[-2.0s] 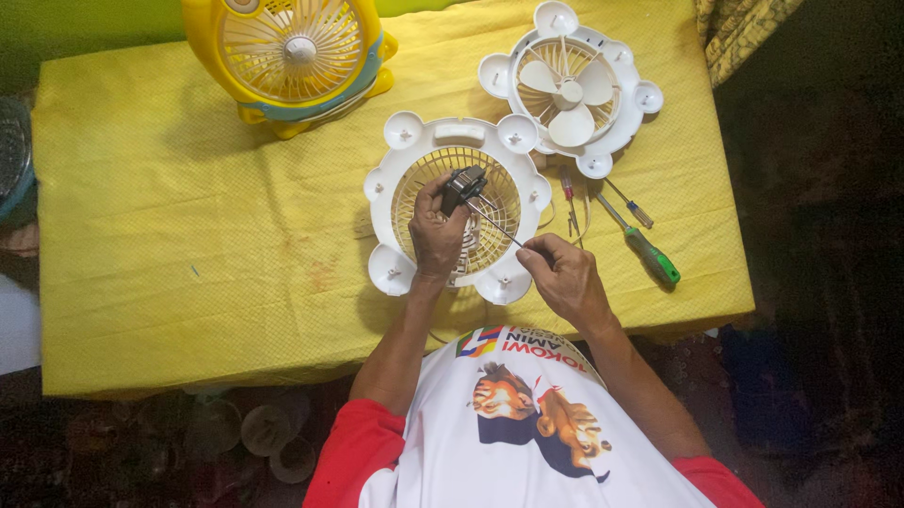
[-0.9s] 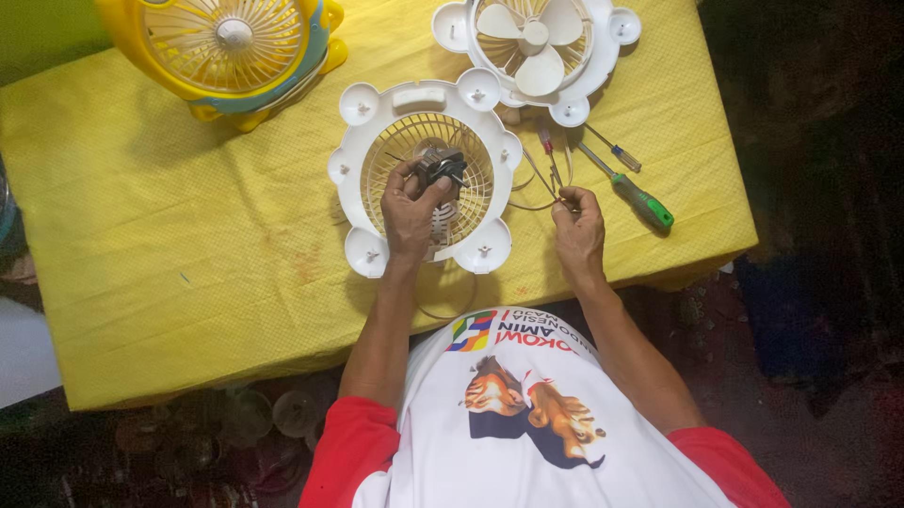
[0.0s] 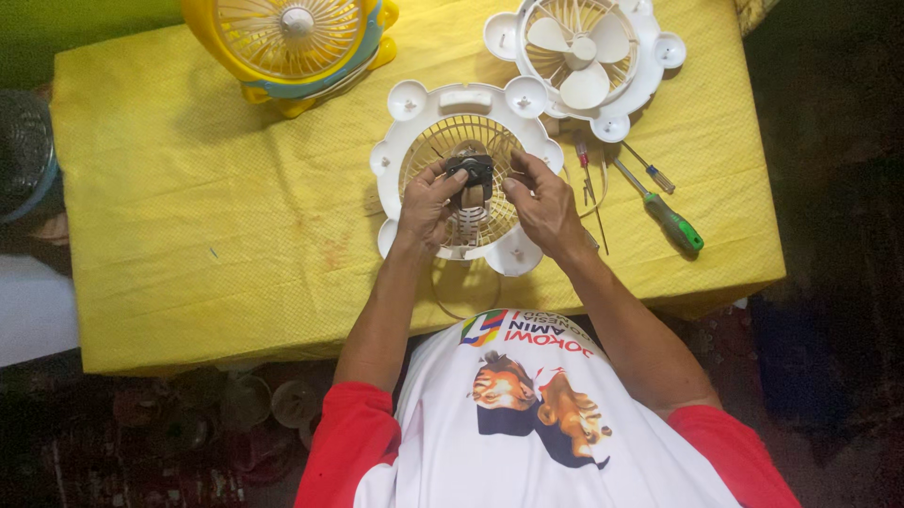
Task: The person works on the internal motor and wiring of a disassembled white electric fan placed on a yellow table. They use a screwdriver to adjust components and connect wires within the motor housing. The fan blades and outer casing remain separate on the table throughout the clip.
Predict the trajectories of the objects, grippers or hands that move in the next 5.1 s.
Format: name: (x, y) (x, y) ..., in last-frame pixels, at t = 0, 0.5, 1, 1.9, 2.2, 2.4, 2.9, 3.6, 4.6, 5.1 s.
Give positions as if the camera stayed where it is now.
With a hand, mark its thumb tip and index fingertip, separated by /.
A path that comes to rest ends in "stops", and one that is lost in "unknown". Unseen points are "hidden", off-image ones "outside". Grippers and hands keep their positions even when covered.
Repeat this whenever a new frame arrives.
black fan motor with copper coil: (470, 178) (468, 174) (485, 176) (468, 196) (465, 200) (465, 204) (466, 207) stops
left hand: (463, 173)/(460, 160) (459, 164)/(464, 154) (429, 171)/(430, 158) (434, 176)/(431, 161) (444, 177)/(433, 160) (445, 183)/(439, 166) (448, 186)/(452, 181) (451, 189)/(453, 182) (443, 206)/(448, 182) (455, 221)/(450, 195)
right hand: (506, 178)/(513, 150) (486, 160)/(485, 146) (510, 164)/(502, 157) (486, 182)/(480, 176) (480, 184)/(479, 178) (479, 185)/(478, 179) (481, 189)/(482, 180) (486, 194)/(484, 187) (485, 191)/(484, 176) (488, 190)/(490, 173)

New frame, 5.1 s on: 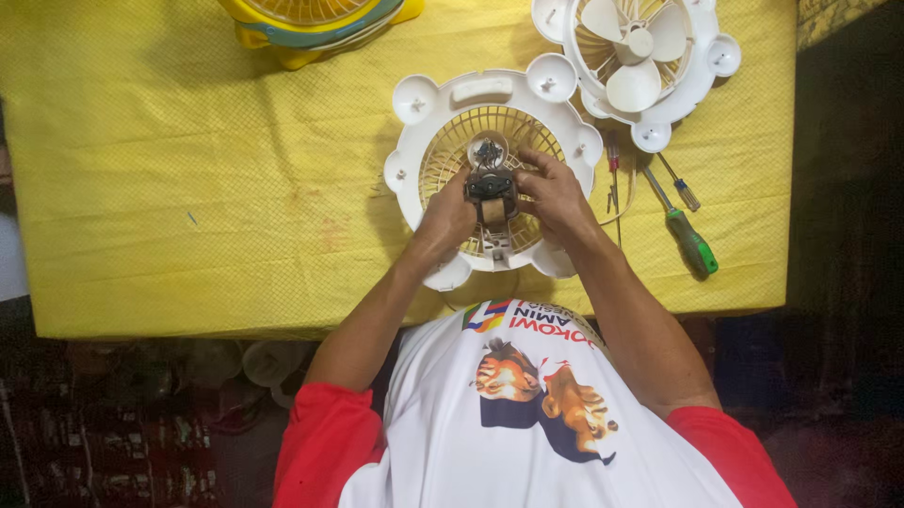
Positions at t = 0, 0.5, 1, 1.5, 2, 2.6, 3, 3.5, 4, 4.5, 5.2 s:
left hand: (478, 202)/(474, 171) (501, 224)/(506, 153) (507, 225)/(507, 161) (505, 218)/(506, 163) (505, 225)/(504, 171) (509, 223)/(508, 172) (504, 225)/(507, 171) (480, 204)/(473, 159) (455, 195)/(451, 155) (454, 201)/(460, 159) (455, 204)/(462, 165)
right hand: (518, 173)/(519, 152) (563, 171)/(552, 150) (574, 175)/(565, 157) (572, 181)/(567, 163) (569, 185)/(565, 166) (566, 187)/(561, 168) (564, 188)/(560, 167) (543, 192)/(549, 166) (515, 217)/(496, 158) (511, 215)/(488, 164) (513, 219)/(492, 169)

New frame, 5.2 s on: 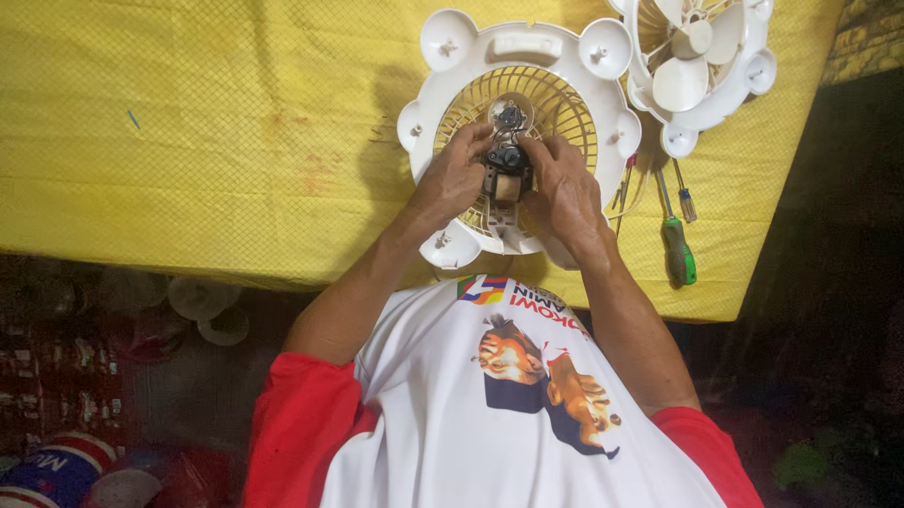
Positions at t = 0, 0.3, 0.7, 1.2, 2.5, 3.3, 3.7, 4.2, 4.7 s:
black fan motor with copper coil: (507, 172) (506, 175) (508, 175) (506, 171) (511, 148) stops
small dark screw: (642, 189) (642, 189) (642, 189) (642, 189) (642, 189) (647, 190) (679, 184) (681, 181) (544, 159)
left hand: (476, 171)/(488, 128) (476, 173)/(488, 129) (485, 172)/(491, 129) (499, 163)/(498, 123) (651, 225)/(639, 174) (652, 198)/(629, 153) (659, 204)/(658, 160) (643, 201)/(652, 153) (508, 148)/(513, 99)
right hand: (534, 196)/(524, 139) (536, 193)/(522, 139) (548, 185)/(540, 139) (590, 168)/(592, 158) (683, 204)/(679, 193) (649, 186)/(650, 179) (685, 183)/(686, 178) (690, 178)/(693, 163) (551, 158)/(549, 149)

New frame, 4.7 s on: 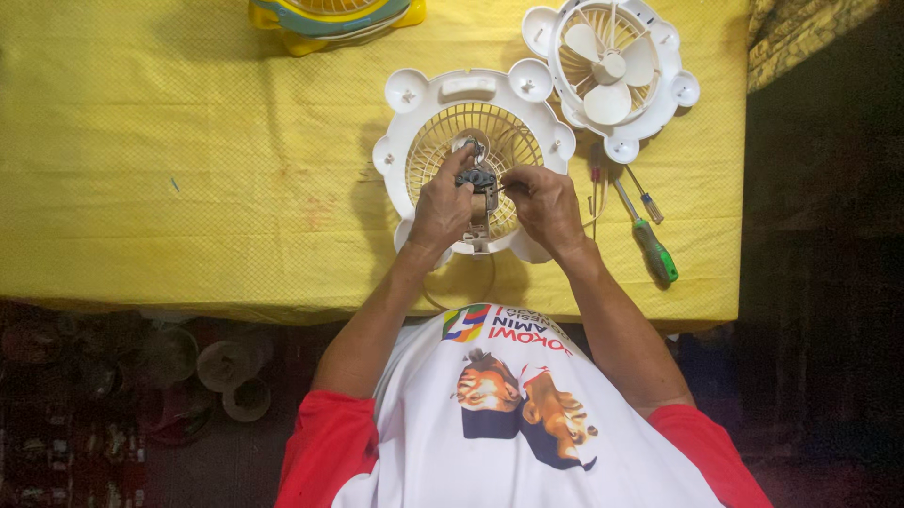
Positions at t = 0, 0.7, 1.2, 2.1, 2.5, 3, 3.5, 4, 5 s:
small dark screw: hidden hidden hidden hidden (599, 201) (599, 201) (603, 200) (649, 181) (477, 185)
left hand: (470, 183)/(470, 144) (487, 195)/(470, 151) (453, 182)/(454, 142) (495, 178)/(498, 143) (607, 210)/(602, 178) (612, 194)/(603, 194) (604, 190)/(591, 194) (651, 194)/(634, 179) (433, 148)/(444, 148)
right hand: (507, 188)/(505, 180) (507, 184)/(502, 180) (502, 190)/(496, 187) (580, 166)/(577, 159) (636, 198)/(633, 191) (626, 201)/(622, 190) (622, 202)/(623, 195) (685, 175)/(681, 169) (484, 190)/(482, 187)

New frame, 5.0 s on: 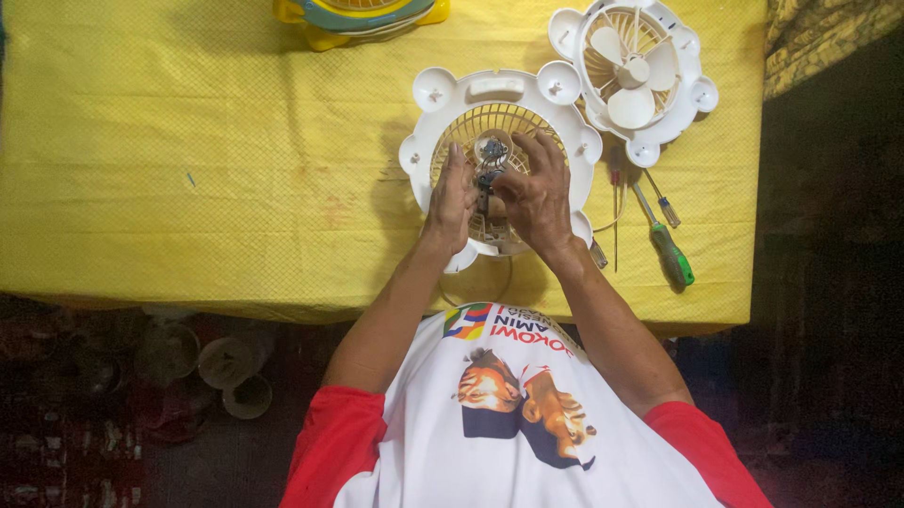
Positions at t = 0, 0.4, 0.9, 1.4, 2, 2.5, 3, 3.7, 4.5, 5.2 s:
small screwdriver with clear and red handle: (597, 254) (597, 254) (597, 254) (597, 254) (597, 254) (597, 254) (597, 254) (617, 260) (658, 216) (567, 185)
left hand: (450, 149)/(457, 150) (452, 149)/(457, 143) (450, 148)/(458, 144) (451, 151)/(454, 147) (498, 162)/(496, 142) (612, 216)/(612, 207) (622, 248)/(616, 273) (637, 260)/(624, 248) (624, 225)/(636, 204) (533, 189)/(540, 169)
right hand: (498, 192)/(496, 189) (491, 190)/(492, 185) (493, 190)/(489, 183) (513, 187)/(498, 178) (630, 178)/(628, 165) (681, 235)/(682, 229) (645, 266)/(650, 255) (624, 263)/(631, 262) (681, 233)/(692, 216) (544, 182)/(555, 166)

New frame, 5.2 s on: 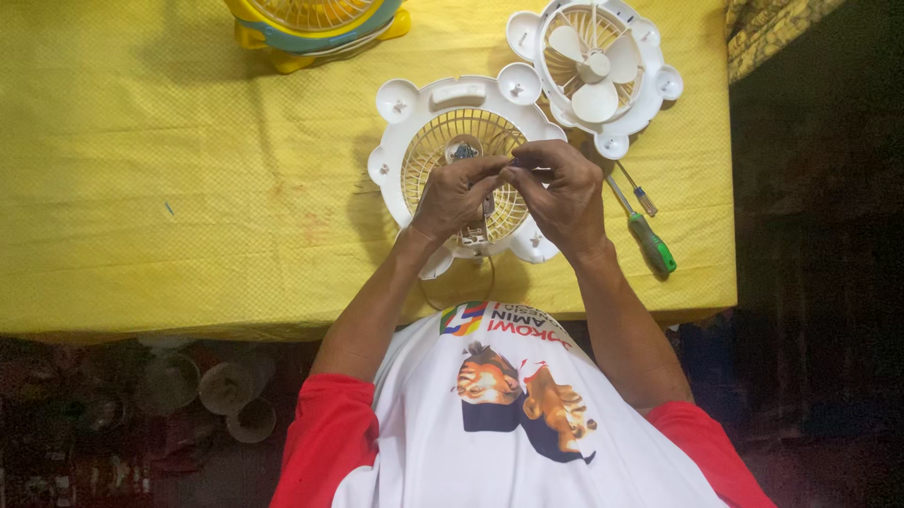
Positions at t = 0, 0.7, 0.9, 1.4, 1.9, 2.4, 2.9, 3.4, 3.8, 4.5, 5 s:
left hand: (501, 178)/(505, 158) (506, 184)/(508, 169) (505, 185)/(508, 169) (505, 186)/(508, 172) (505, 188)/(509, 176) (504, 188)/(509, 176) stops

